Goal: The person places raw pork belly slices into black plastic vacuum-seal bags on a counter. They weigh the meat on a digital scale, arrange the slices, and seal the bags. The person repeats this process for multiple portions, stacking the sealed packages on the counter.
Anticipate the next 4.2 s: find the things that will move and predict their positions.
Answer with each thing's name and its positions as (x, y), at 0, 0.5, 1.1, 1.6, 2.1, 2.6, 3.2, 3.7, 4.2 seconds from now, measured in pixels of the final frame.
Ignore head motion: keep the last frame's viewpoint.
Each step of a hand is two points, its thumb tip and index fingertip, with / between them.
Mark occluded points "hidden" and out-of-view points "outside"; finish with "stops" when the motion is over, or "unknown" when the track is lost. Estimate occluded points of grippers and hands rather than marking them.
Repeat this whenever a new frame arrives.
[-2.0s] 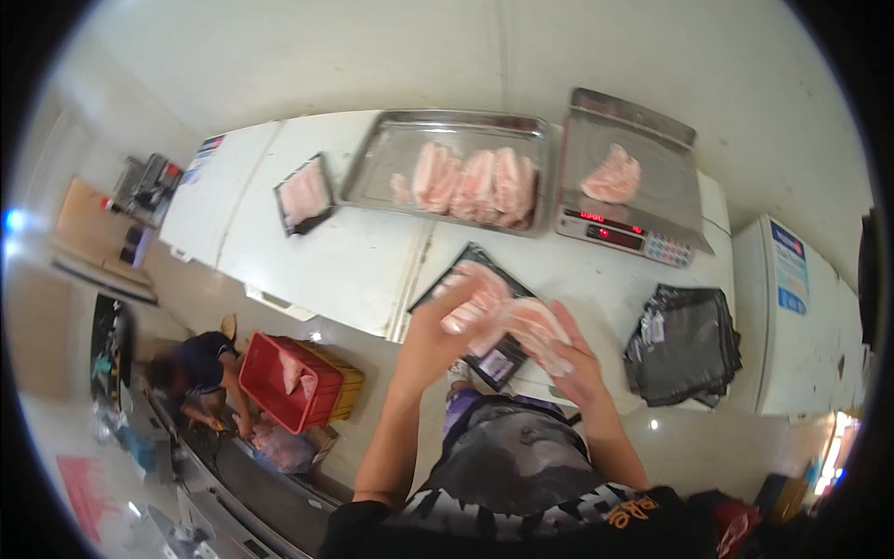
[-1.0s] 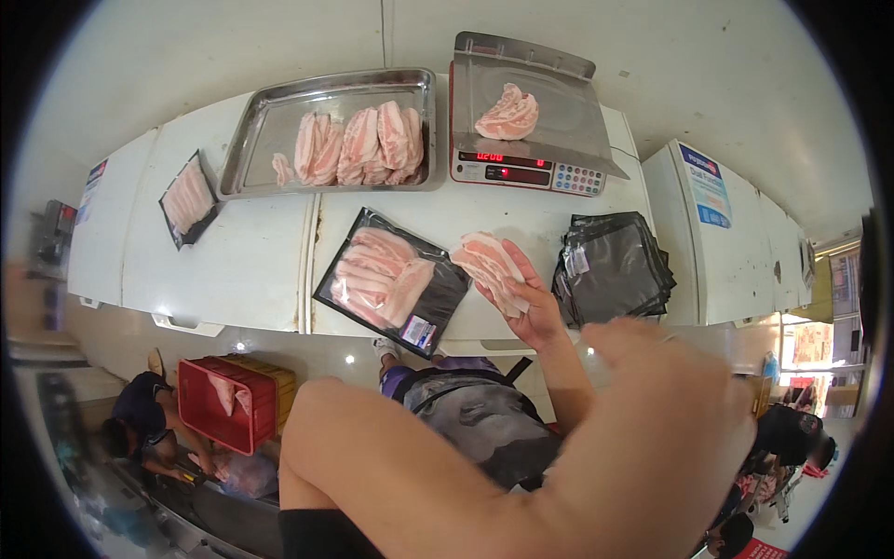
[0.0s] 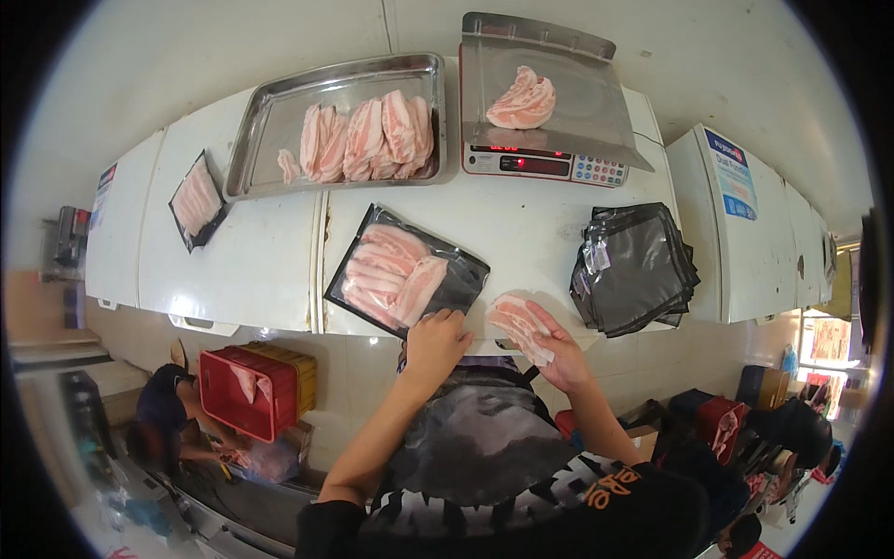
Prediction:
stack of raw pork belly slices: (521, 327) (495, 329) (418, 287) (416, 270) (412, 269) (412, 265) (408, 269) (421, 243) (407, 242)
black vacuum bag with pork slices: (407, 275) (399, 274) (389, 277) (396, 278) (395, 282) (395, 284) (387, 295) (397, 267) (400, 268)
left hand: (470, 331)/(457, 329) (456, 327)/(447, 329) (469, 317)/(467, 306) (483, 337)/(485, 324) (481, 339)/(483, 326) (481, 340)/(482, 326) (473, 351)/(473, 340) (458, 325)/(458, 319) (469, 340)/(465, 331)
right hand: (535, 335)/(525, 300) (504, 335)/(492, 302) (437, 298)/(413, 281) (421, 292)/(402, 278) (406, 278)/(389, 269) (403, 266)/(388, 256) (380, 303)/(363, 282) (393, 276)/(381, 236) (376, 267)/(363, 229)

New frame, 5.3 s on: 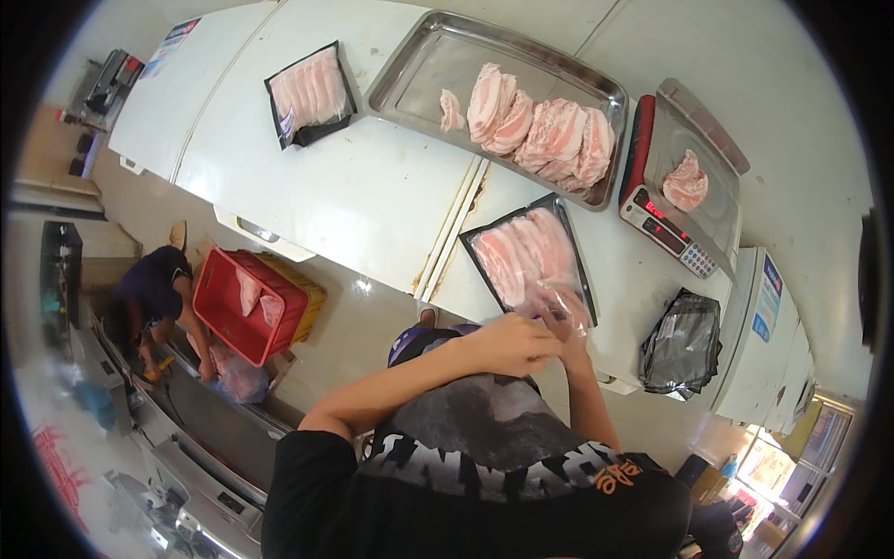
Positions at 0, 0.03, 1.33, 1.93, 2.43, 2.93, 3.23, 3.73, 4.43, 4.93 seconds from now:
raw pork belly slice: hidden hidden (679, 195) (665, 189) (686, 214) (582, 284) (509, 291) (485, 320) (523, 315) (528, 318)
raw pork belly slice: hidden hidden hidden hidden hidden hidden (695, 207) (672, 185) (677, 183) (679, 192)
left hand: (541, 353)/(548, 348) (534, 345)/(540, 341) (419, 250)/(419, 240) (382, 282)/(382, 281) (444, 311)/(444, 313) (571, 298)/(590, 290) (527, 298)/(525, 283) (503, 330)/(501, 318) (544, 330)/(539, 314) (546, 335)/(541, 310)
right hand: (532, 309)/(536, 287) (534, 310)/(538, 288) (693, 177)/(703, 173) (689, 181)/(692, 177) (712, 222)/(718, 197) (620, 313)/(636, 287) (669, 244)/(679, 232) (672, 196)/(681, 183) (672, 191)/(681, 181) (689, 195)/(694, 190)

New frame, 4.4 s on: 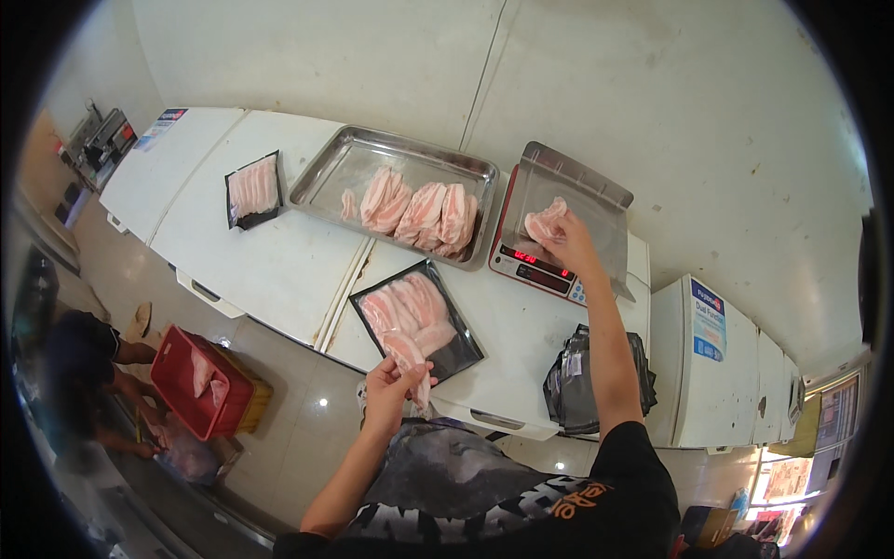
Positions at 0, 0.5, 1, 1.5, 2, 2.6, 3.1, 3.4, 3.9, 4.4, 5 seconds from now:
raw pork belly slice: (408, 362) (413, 366) (424, 363) (430, 358) (427, 356) (433, 351) (435, 351) (434, 356) (426, 359) (445, 357) (438, 369)
raw pork belly slice: (545, 228) (544, 234) (457, 347) (464, 354) (454, 347) (455, 349) (452, 350) (452, 354) (443, 357) (466, 349) (449, 367)
left hand: (420, 367)/(418, 357) (423, 372)/(420, 354) (432, 369)/(430, 352) (437, 365)/(437, 350) (431, 365)/(436, 351) (437, 362)/(443, 350) (438, 363)/(444, 351) (438, 363)/(441, 355) (434, 354)/(433, 347) (443, 364)/(434, 338) (441, 365)/(437, 353)
right hand: (545, 238)/(552, 227) (558, 235)/(563, 229) (465, 353)/(463, 339) (453, 363)/(462, 350) (458, 359)/(457, 335) (455, 357)/(458, 326) (450, 360)/(453, 326) (450, 364)/(452, 330) (445, 364)/(451, 337) (463, 346)/(456, 343) (447, 356)/(444, 352)

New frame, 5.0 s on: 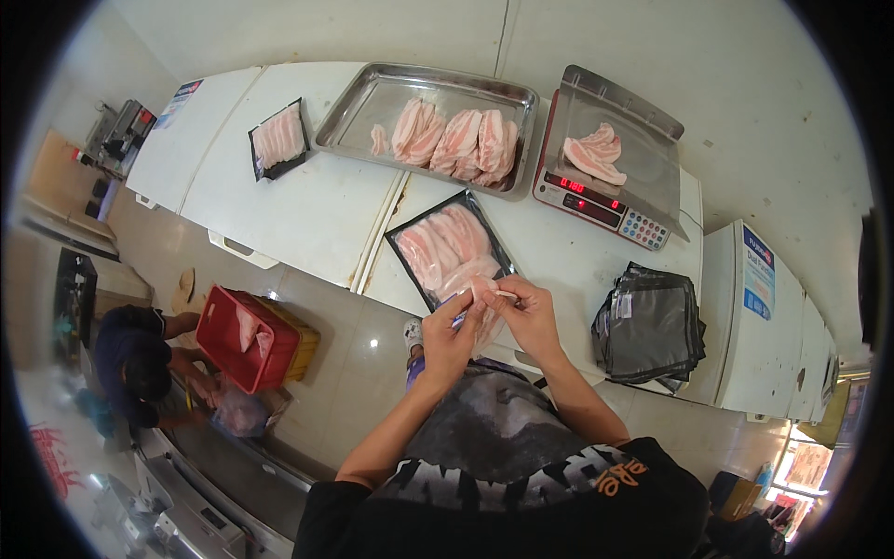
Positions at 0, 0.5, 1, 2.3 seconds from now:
raw pork belly slice: (481, 307) (497, 295) stops
raw pork belly slice: (490, 306) (509, 291) (507, 300) (504, 301)
left hand: (482, 303)/(478, 290) (489, 316)/(482, 281) (496, 316)/(493, 287) (484, 293)/(487, 280)
right hand: (488, 294)/(486, 289) (502, 279)/(500, 274) (501, 284)/(503, 275) (493, 279)/(495, 269)

